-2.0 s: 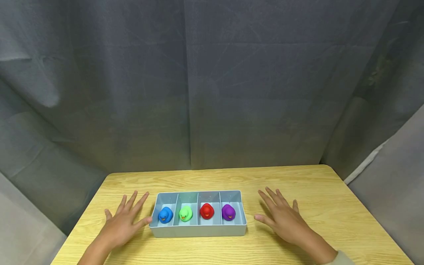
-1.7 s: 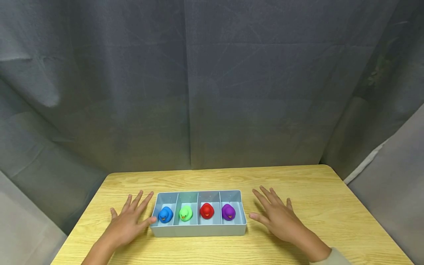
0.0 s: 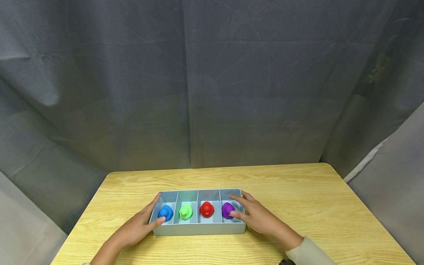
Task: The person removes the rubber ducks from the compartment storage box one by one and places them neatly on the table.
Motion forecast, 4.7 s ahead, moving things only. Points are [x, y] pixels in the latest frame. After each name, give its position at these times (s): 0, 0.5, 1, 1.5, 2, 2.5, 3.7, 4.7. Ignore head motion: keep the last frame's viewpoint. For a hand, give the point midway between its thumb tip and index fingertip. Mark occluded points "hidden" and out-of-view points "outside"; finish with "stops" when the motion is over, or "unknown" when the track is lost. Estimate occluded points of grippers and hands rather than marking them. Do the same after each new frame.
purple rubber duck: [228, 211] [228, 211] [228, 211] [228, 211] [228, 211] [228, 210] [234, 202] [245, 200]
right hand: [236, 202] [233, 206] [233, 208] [233, 209] [233, 208] [234, 207] [240, 199] [250, 197]

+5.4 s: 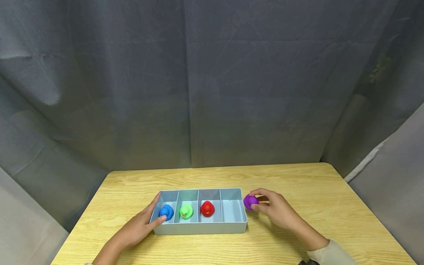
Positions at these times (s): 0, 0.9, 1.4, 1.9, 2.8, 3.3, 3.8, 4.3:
purple rubber duck: [251, 202] [255, 207] [257, 209] stops
right hand: [255, 199] [259, 204] [260, 207] [261, 207] [260, 202] [256, 198] [247, 195] [240, 194]

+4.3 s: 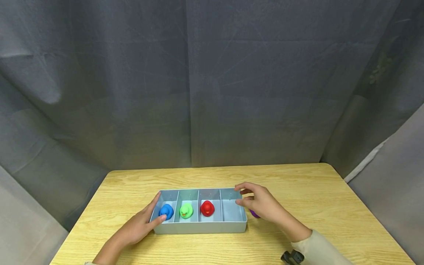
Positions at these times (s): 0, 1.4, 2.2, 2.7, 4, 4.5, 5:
right hand: [240, 194] [218, 200] [214, 203] stops

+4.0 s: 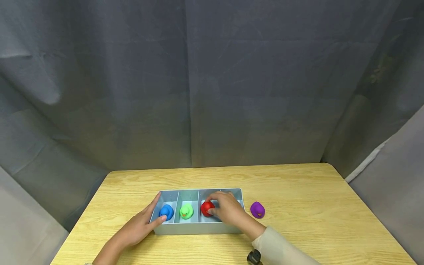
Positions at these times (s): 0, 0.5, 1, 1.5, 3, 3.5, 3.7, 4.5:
red rubber duck: [207, 209] [207, 208] [208, 207] [210, 205] [226, 196] [234, 196] [238, 196] [253, 199]
right hand: [214, 206] [214, 204] [214, 203] [215, 201] [230, 195] [239, 194] [242, 193] [258, 196]

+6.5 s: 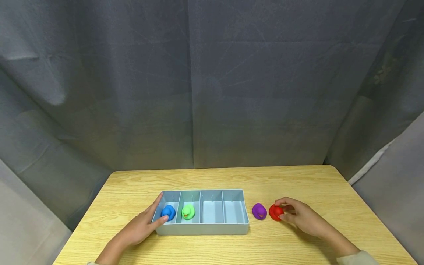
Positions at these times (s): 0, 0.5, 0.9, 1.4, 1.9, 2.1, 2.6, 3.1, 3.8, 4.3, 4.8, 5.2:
right hand: [280, 209] [278, 201] [270, 197] [257, 194] [243, 194] [238, 195] [225, 197] [213, 199] [201, 202] [195, 204] [192, 206] [192, 208]

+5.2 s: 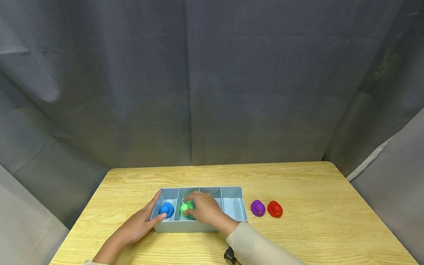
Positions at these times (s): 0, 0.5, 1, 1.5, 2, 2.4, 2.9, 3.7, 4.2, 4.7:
green rubber duck: [187, 209] [186, 209] [186, 208] [186, 206] [185, 206] [186, 205] [190, 201] [204, 197] [214, 194] [225, 195]
right hand: [190, 206] [191, 207] [192, 205] [192, 202] [191, 202] [192, 200] [196, 198] [210, 193] [220, 192] [230, 192]

